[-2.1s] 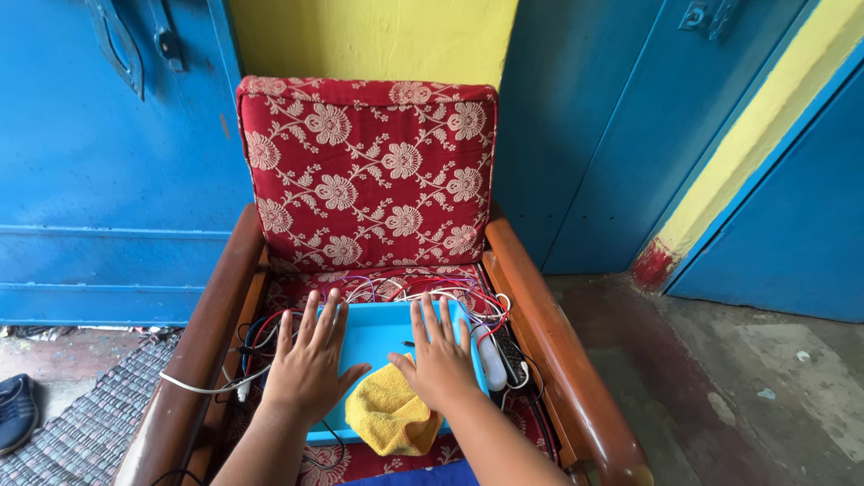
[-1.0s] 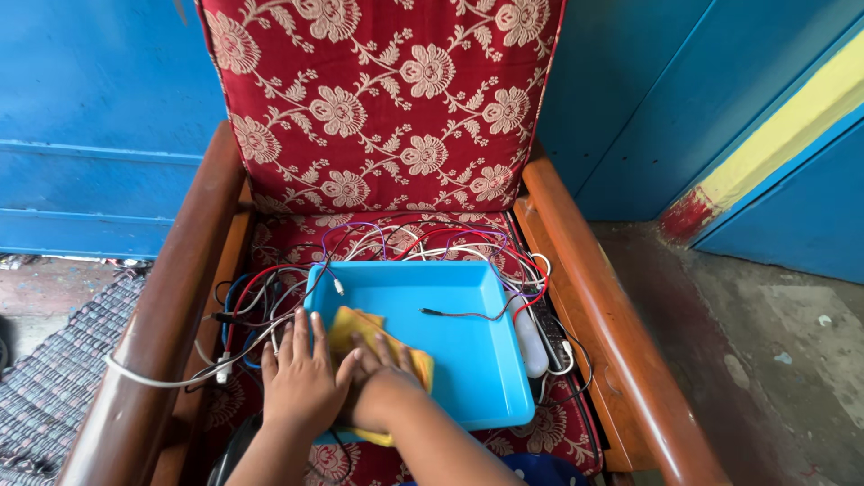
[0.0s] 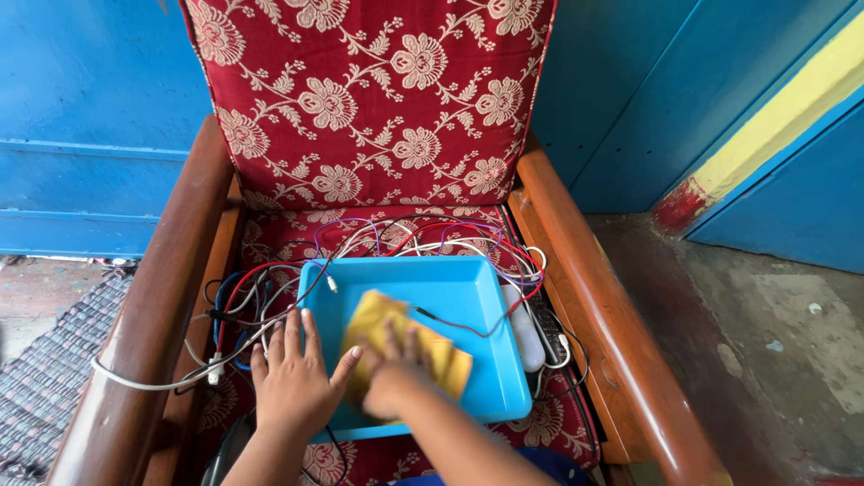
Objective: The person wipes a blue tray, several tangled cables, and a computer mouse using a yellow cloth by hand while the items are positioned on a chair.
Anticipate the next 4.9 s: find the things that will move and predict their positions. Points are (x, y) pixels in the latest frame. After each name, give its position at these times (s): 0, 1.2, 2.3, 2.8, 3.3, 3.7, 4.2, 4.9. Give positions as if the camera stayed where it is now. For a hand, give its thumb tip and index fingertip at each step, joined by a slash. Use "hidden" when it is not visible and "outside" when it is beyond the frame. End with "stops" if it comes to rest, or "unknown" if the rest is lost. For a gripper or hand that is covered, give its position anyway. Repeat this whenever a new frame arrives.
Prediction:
yellow cloth: (402, 351) (351, 356) (337, 371) (316, 393) (319, 443) (339, 428) (249, 429) (339, 419)
black computer mouse: (229, 452) (233, 466) hidden (229, 375) (271, 318) (254, 341) (270, 364) (299, 402)
black mouse cable with blue section: (335, 456) (309, 430) (271, 392) (270, 449) (278, 472) outside outside outside
left hand: (356, 352)/(300, 311) (236, 401)/(217, 382) (225, 357)/(194, 343) (251, 324)/(247, 347) (256, 266)/(271, 287) (262, 310)/(240, 310) (208, 255)/(305, 247) (246, 239)/(352, 281)
right hand: (372, 394)/(367, 336) (362, 380)/(342, 351) (319, 351)/(338, 306) (292, 338)/(324, 294) (307, 330)/(303, 290) (322, 315)/(337, 267) (208, 405)/(251, 290) (311, 292)/(341, 263)

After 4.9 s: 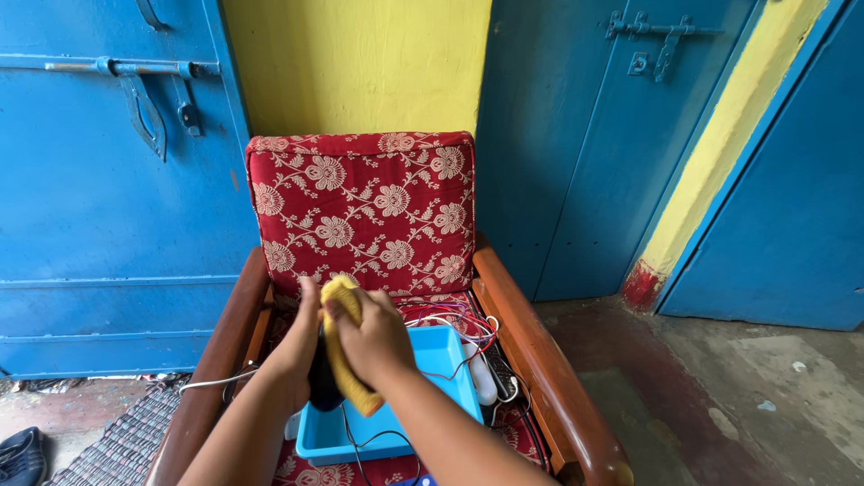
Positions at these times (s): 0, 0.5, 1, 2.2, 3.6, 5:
yellow cloth: (343, 337) (372, 352) (374, 369) (523, 341) (455, 334) (454, 317)
black computer mouse: (324, 371) (307, 367) (294, 384) (269, 404) (336, 435) (336, 435)
black mouse cable with blue section: (362, 440) (363, 442) (353, 437) (382, 334) (380, 317) (374, 309)
left hand: (305, 281)/(352, 311) (339, 309)/(348, 324) (341, 342)/(340, 353) (298, 364)/(301, 368) (374, 333)/(378, 335) (377, 318)/(373, 316)
right hand: (332, 301)/(345, 298) (352, 299)/(346, 300) (346, 340)/(341, 317) (482, 316)/(477, 292) (421, 324)/(406, 314) (417, 305)/(404, 295)

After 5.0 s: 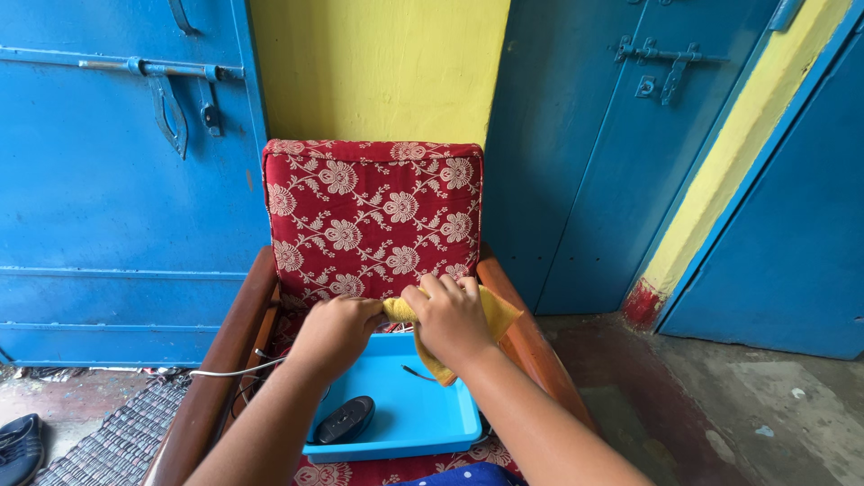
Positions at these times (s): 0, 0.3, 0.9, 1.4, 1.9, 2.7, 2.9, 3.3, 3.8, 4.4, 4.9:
yellow cloth: (459, 321) (502, 304) (521, 295) (477, 301) (522, 303) (467, 299) (477, 297) (505, 292) (483, 297) (491, 289) (514, 303)
black mouse cable with blue section: (382, 311) (389, 312) (383, 300) (387, 303) (364, 291) (374, 299) (369, 283) (366, 281) (389, 282) (369, 269) (377, 279)
left hand: (385, 319)/(380, 317) (346, 315)/(342, 308) (320, 326)/(314, 302) (383, 304)/(378, 305) (267, 310)/(268, 313) (373, 301)/(378, 291) (350, 290)/(352, 288) (291, 295)/(293, 294) (391, 284)/(386, 289) (322, 276)/(334, 268) (315, 299)/(304, 289)
right hand: (424, 308)/(412, 298) (463, 290)/(452, 281) (482, 267)/(473, 261) (428, 284)/(419, 279) (484, 278)/(476, 275) (419, 281)/(412, 282) (432, 278)/(425, 276) (469, 267)/(460, 262) (432, 278)/(425, 271) (445, 269)/(441, 262) (479, 275)/(470, 259)

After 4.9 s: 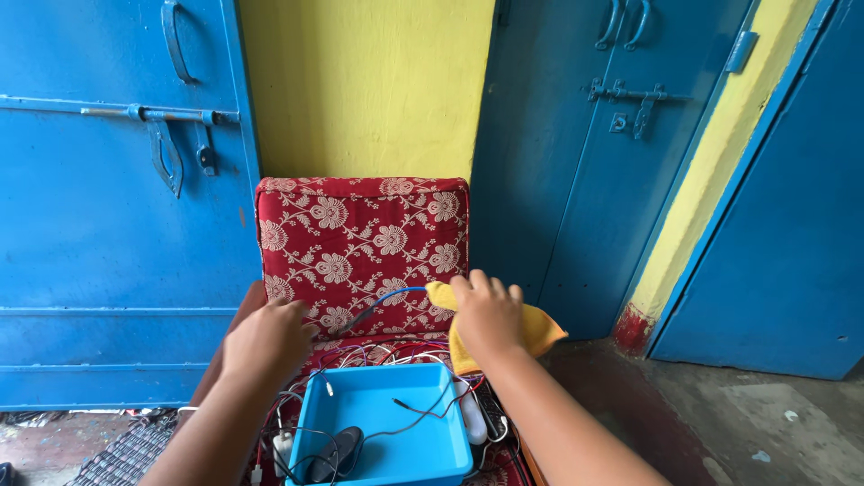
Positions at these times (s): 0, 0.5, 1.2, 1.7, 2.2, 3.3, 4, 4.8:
yellow cloth: (502, 327) (476, 327) (484, 324) (457, 329) (508, 331) (456, 328) (408, 346) (399, 337)
black mouse cable with blue section: (371, 308) (360, 313) (397, 346) (369, 324) (367, 338) (362, 318) (361, 304) (371, 300)
left hand: (311, 329)/(300, 319) (319, 330)/(327, 320) (333, 331)/(330, 317) (360, 324)/(358, 322) (292, 350)/(291, 341) (348, 324)/(350, 320) (340, 302)/(351, 310) (358, 300)/(369, 307)
right hand: (468, 300)/(459, 285) (432, 308)/(428, 305) (442, 306)/(431, 295) (416, 315)/(407, 311) (477, 313)/(468, 304) (420, 319)/(413, 313) (394, 334)/(418, 315) (382, 315)/(393, 288)

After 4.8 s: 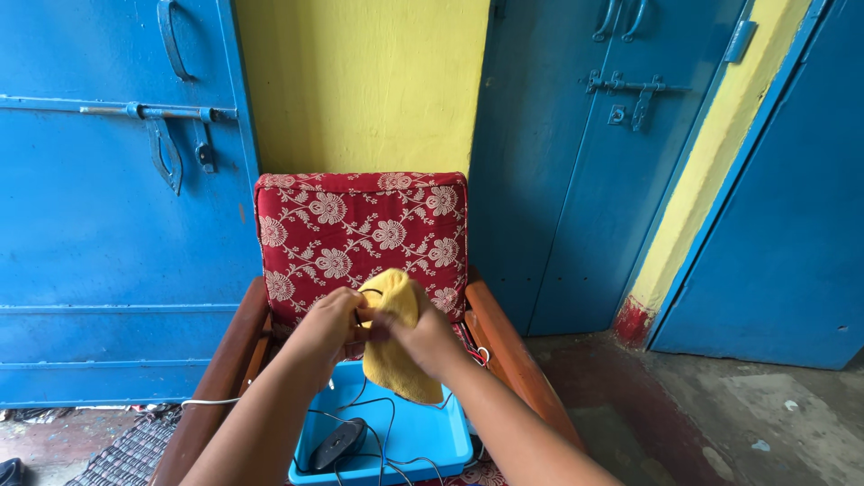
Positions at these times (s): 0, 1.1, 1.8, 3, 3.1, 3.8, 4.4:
yellow cloth: (396, 335) (430, 322) (415, 313) (384, 325) (384, 327) (420, 347) (406, 374)
black mouse cable with blue section: (367, 297) (362, 352) (347, 330) (362, 368) (361, 366) (354, 375) (379, 448)
left hand: (354, 297)/(365, 304) (358, 322)/(374, 342) (336, 289)/(340, 310) (336, 305)/(341, 321) (334, 306)/(339, 320) (321, 319)/(338, 325) (328, 372)/(334, 371)
right hand: (378, 312)/(390, 285) (403, 312)/(386, 295) (412, 328)/(422, 295) (404, 318)/(395, 298) (405, 320)/(396, 300) (425, 364)/(433, 334) (404, 386)/(415, 364)

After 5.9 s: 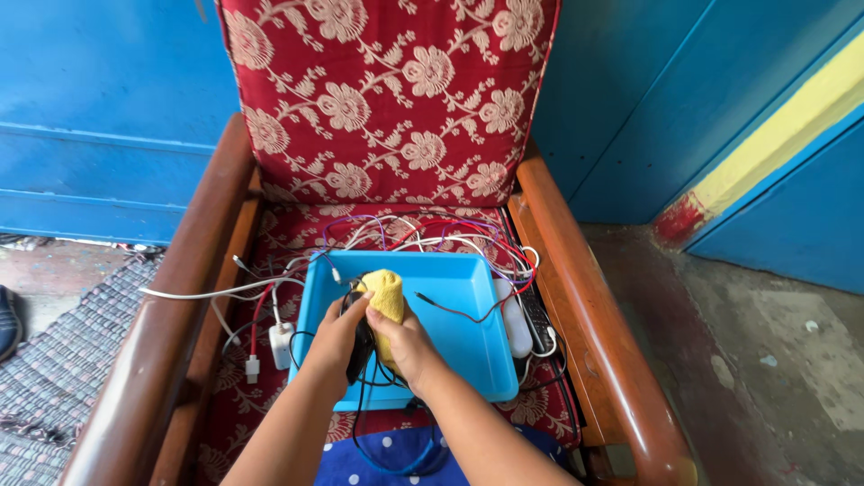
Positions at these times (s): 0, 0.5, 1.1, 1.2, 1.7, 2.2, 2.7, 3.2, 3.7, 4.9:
yellow cloth: (385, 308) (326, 298) (335, 308) (355, 295) (376, 367) (379, 353) (384, 356) (384, 364) (383, 344) (408, 270)
black computer mouse: (356, 337) (282, 335) (224, 319) (226, 319) (259, 334) (282, 296) (267, 304) (259, 365) (276, 383) hidden
black mouse cable with blue section: (382, 418) (308, 445) (288, 441) (283, 442) (290, 448) (307, 404) (312, 416) (316, 430) (316, 430) hidden
white charger with cable: (282, 346) (282, 346) (282, 346) (282, 346) (282, 346) (282, 346) (282, 346) (282, 346) (294, 298) (306, 231)
left hand: (363, 298)/(360, 296) (299, 301)/(296, 283) (263, 319)/(242, 305) (265, 323)/(235, 308) (291, 344)/(247, 325) (302, 297)/(293, 292) (297, 318)/(253, 293) (301, 383)/(243, 332) (301, 327)/(272, 320) (289, 193)/(312, 172)
right hand: (370, 308)/(368, 289) (311, 291)/(300, 280) (343, 285)/(351, 251) (357, 281)/(370, 243) (328, 373)/(295, 352) (340, 352)/(316, 324) (345, 357)/(315, 315) (355, 365)/(333, 329) (365, 345)/(351, 307) (426, 218)/(442, 204)

